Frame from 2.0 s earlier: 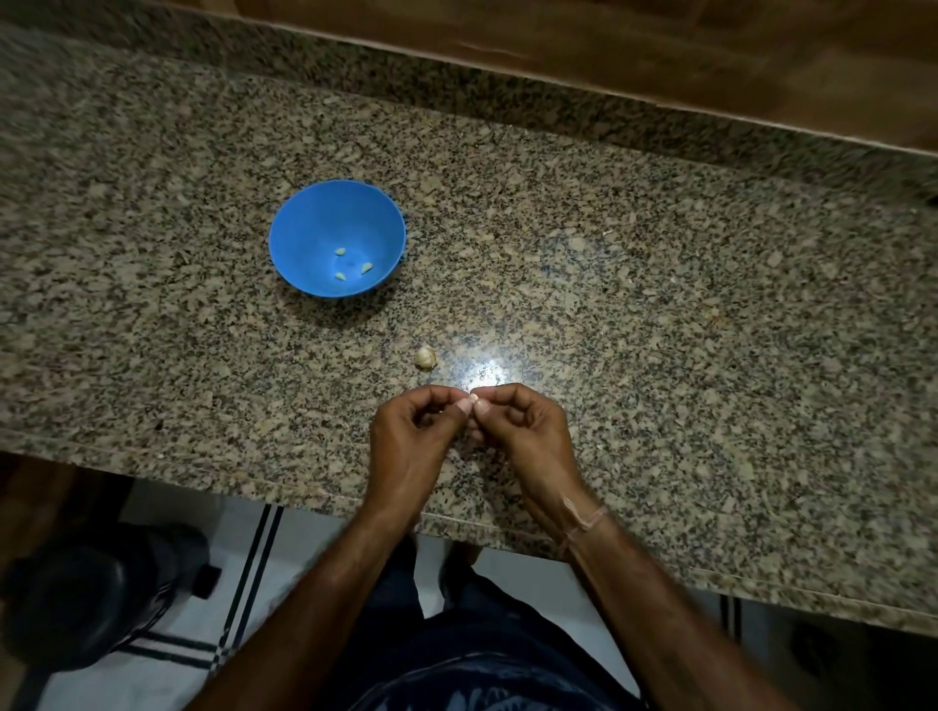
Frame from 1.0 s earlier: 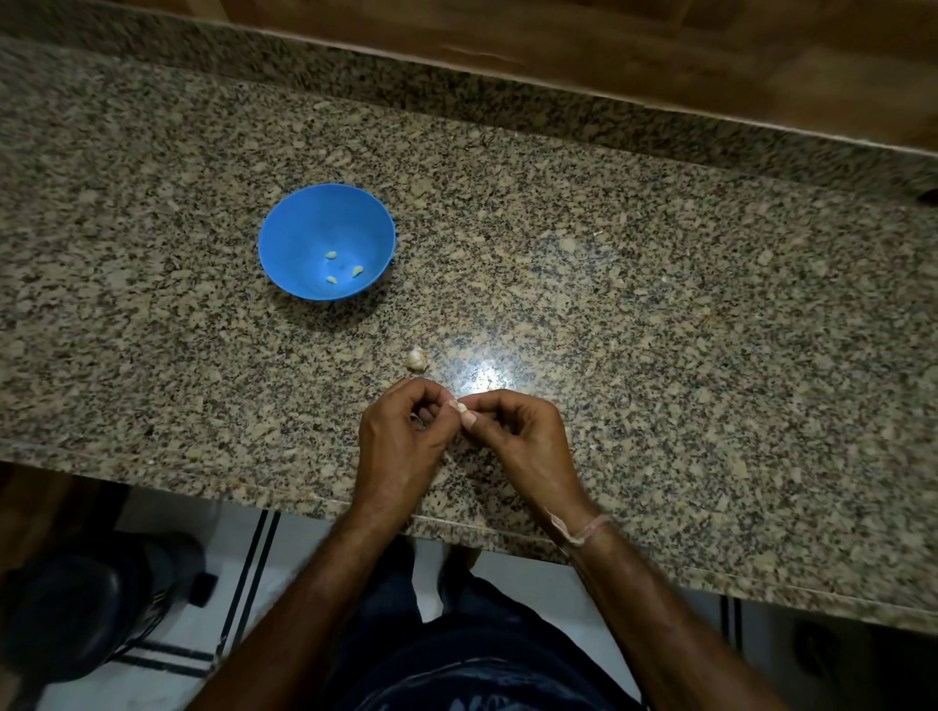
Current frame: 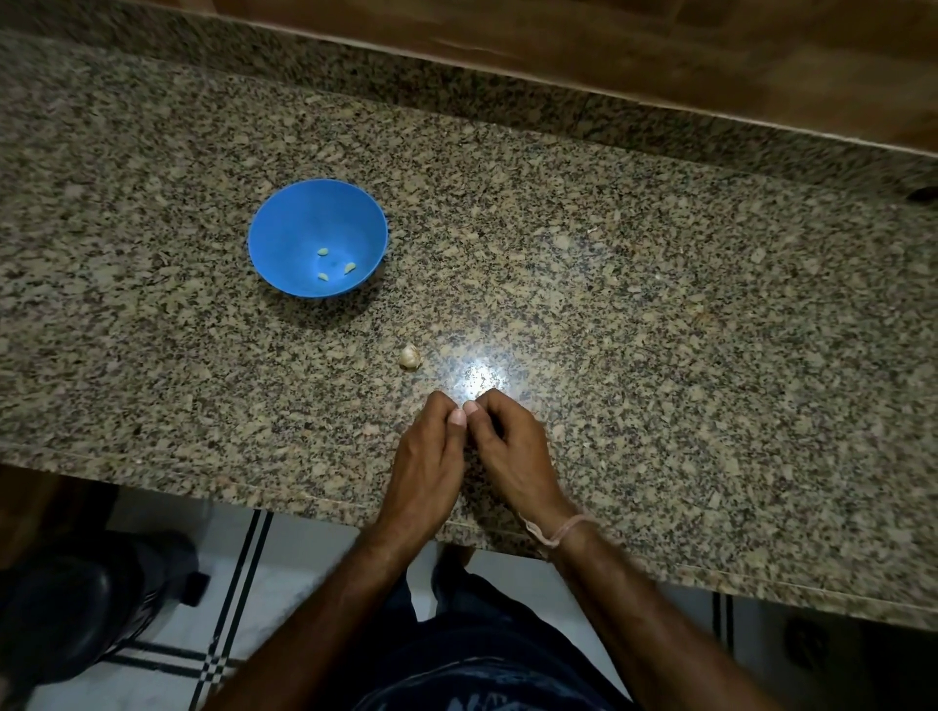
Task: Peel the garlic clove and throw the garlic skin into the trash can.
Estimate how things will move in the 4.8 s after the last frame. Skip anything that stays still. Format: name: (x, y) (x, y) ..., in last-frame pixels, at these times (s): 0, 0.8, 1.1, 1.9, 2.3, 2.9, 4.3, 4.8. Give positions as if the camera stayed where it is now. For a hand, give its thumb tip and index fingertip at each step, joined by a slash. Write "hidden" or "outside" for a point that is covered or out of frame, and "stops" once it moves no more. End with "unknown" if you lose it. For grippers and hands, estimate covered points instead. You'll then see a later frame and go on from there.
left hand: (463, 405)/(458, 430) (443, 411)/(458, 432) (442, 400)/(450, 427) (447, 403)/(449, 428) (453, 419)/(454, 421) (454, 421)/(457, 420) (450, 395)/(463, 420) (450, 399)/(450, 400)
right hand: (468, 404)/(473, 432) (452, 420)/(458, 443) (456, 406)/(459, 431) (462, 418)/(464, 426) (462, 412)/(462, 424) (463, 413)/(468, 428) (474, 411)/(475, 419) (478, 400)/(476, 381)

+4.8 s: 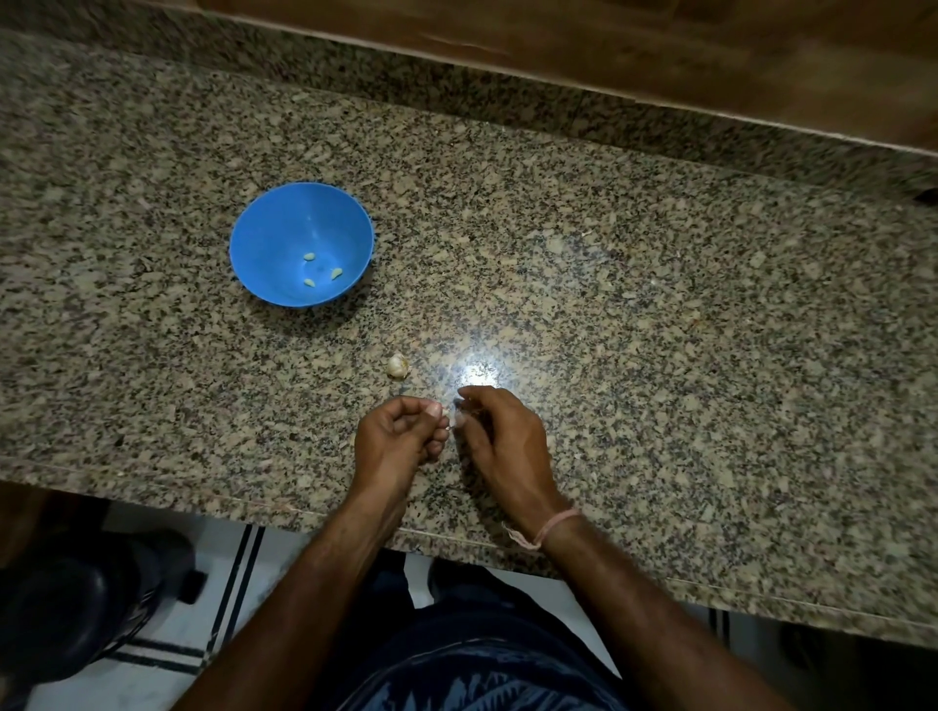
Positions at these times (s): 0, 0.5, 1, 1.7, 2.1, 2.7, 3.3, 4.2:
right hand: (466, 412)/(464, 391) (444, 419)/(443, 416) (448, 417)/(449, 413) (442, 427)/(444, 409) (450, 422)/(451, 406) (453, 430)/(452, 416) (458, 422)/(460, 414) (453, 422)/(454, 412)

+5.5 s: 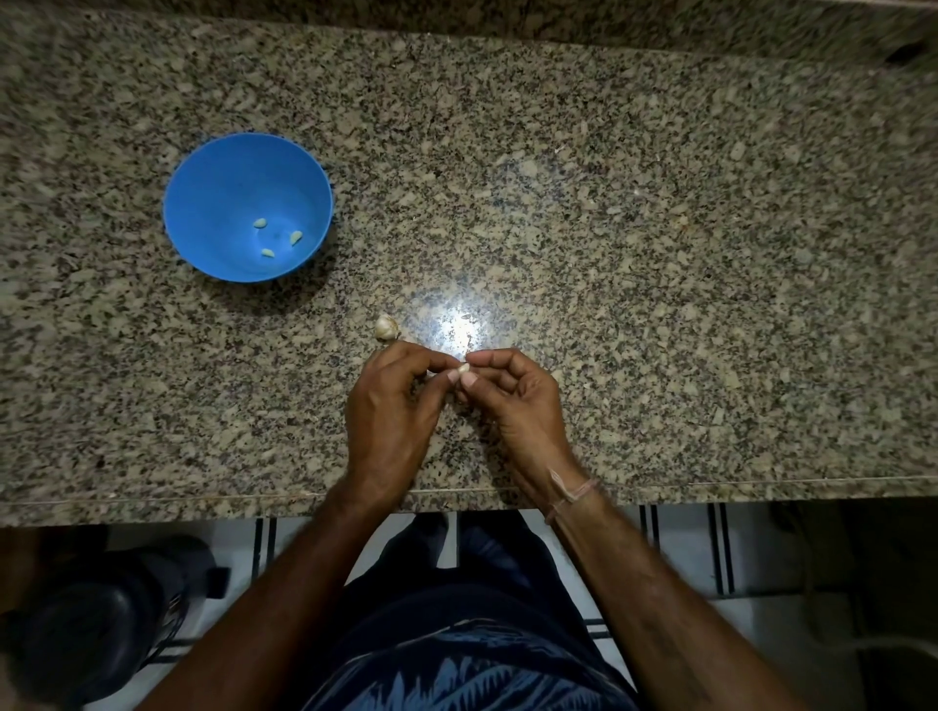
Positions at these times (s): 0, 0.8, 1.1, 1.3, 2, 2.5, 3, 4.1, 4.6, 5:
small garlic clove: (463, 368) (465, 370) (463, 373) (465, 375) (482, 366) (456, 369) hidden (360, 377) stops
bits of garlic skin: hidden hidden hidden hidden (439, 365) (429, 369) hidden (428, 392) (426, 410) (390, 445)
left hand: (452, 371)/(454, 363) (450, 371)/(459, 351) (457, 373)/(462, 366) (459, 374)/(460, 369) (433, 362)/(437, 358) (442, 365)/(449, 363) (423, 403)/(411, 372) (425, 391)/(424, 390) (421, 406)/(423, 410) (387, 440)/(388, 447)
right hand: (465, 381)/(470, 363) (469, 379)/(471, 365) (473, 379)/(469, 372) (474, 380)/(467, 373) (489, 362)/(479, 365) (461, 375)/(458, 368) (493, 388)/(489, 353) (453, 400)/(454, 346) (465, 411)/(494, 344) (459, 429)/(483, 357)

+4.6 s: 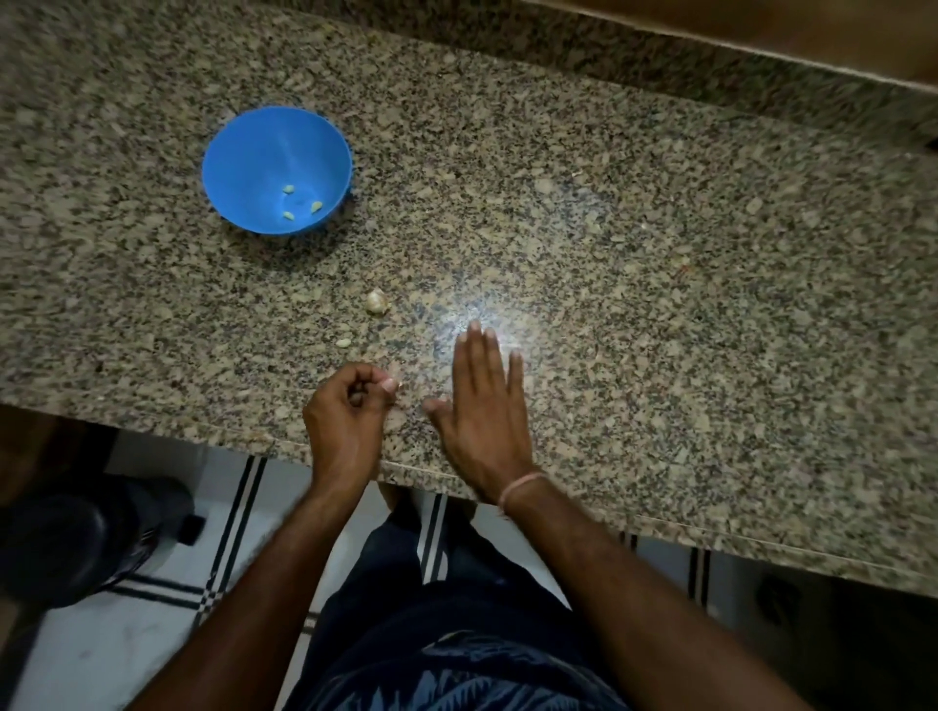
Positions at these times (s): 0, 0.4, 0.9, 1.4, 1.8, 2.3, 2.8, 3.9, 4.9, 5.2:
bits of garlic skin: (391, 383) (350, 407) (352, 414) (355, 415) (357, 409) (358, 406) (341, 412) outside hidden hidden
left hand: (387, 378)/(388, 382) (348, 402)/(347, 408) (351, 409)/(349, 415) (355, 413)/(352, 418) (356, 405)/(355, 408) (356, 405)/(355, 408) (342, 409)/(337, 414) outside (32, 580)/(36, 571) (18, 575)/(31, 562)
right hand: (428, 393)/(472, 337) (420, 409)/(459, 348) (399, 404)/(431, 338) (422, 412)/(417, 364) (394, 429)/(407, 364) (394, 395)/(386, 379) (402, 377)/(394, 372) outside (52, 541)/(50, 544) (32, 542)/(23, 549)

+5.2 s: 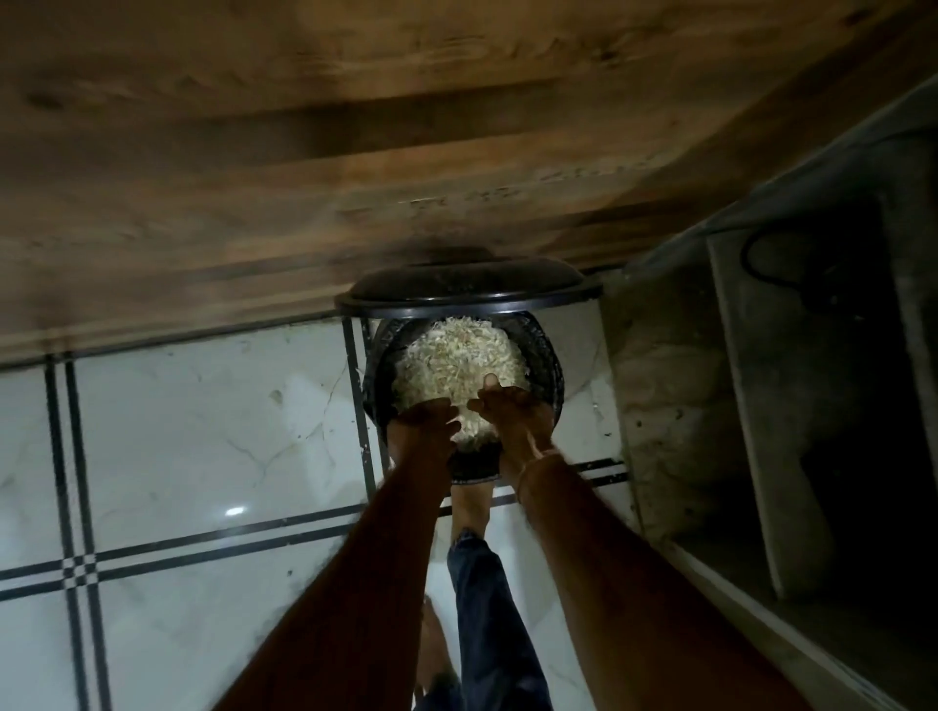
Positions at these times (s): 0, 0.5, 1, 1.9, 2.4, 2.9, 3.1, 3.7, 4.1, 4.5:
left hand: (436, 410)/(451, 407) (457, 373)/(482, 377) (559, 547)/(509, 473) unknown
right hand: (481, 395)/(480, 405) (459, 395)/(456, 372) (725, 604)/(616, 540) unknown

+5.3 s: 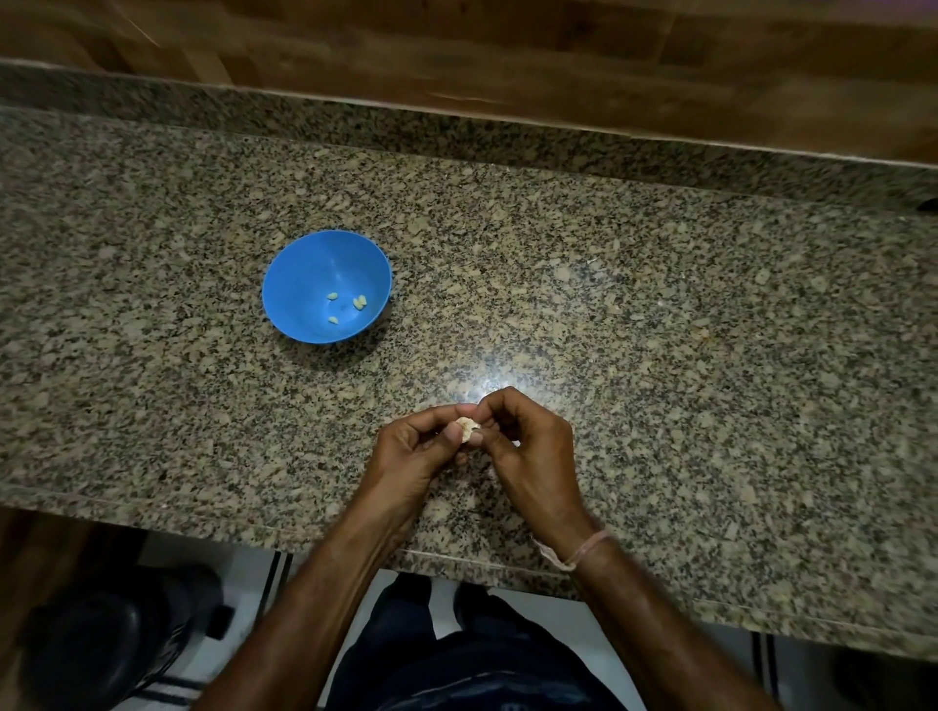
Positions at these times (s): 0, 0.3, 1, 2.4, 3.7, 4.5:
garlic bulb: (466, 430) (468, 428) (427, 407) (426, 383) stops
small garlic clove: hidden hidden (472, 438) (447, 499) (452, 502) (461, 464)
left hand: (467, 424)/(476, 408) (465, 423)/(473, 410) (432, 424)/(424, 388) (428, 464)/(430, 450) (420, 478)/(425, 460) (435, 471)/(426, 446)
right hand: (471, 431)/(476, 421) (468, 428)/(472, 418) (475, 439)/(476, 440) (461, 505)/(444, 496) (455, 502)/(449, 498) (470, 457)/(466, 461)

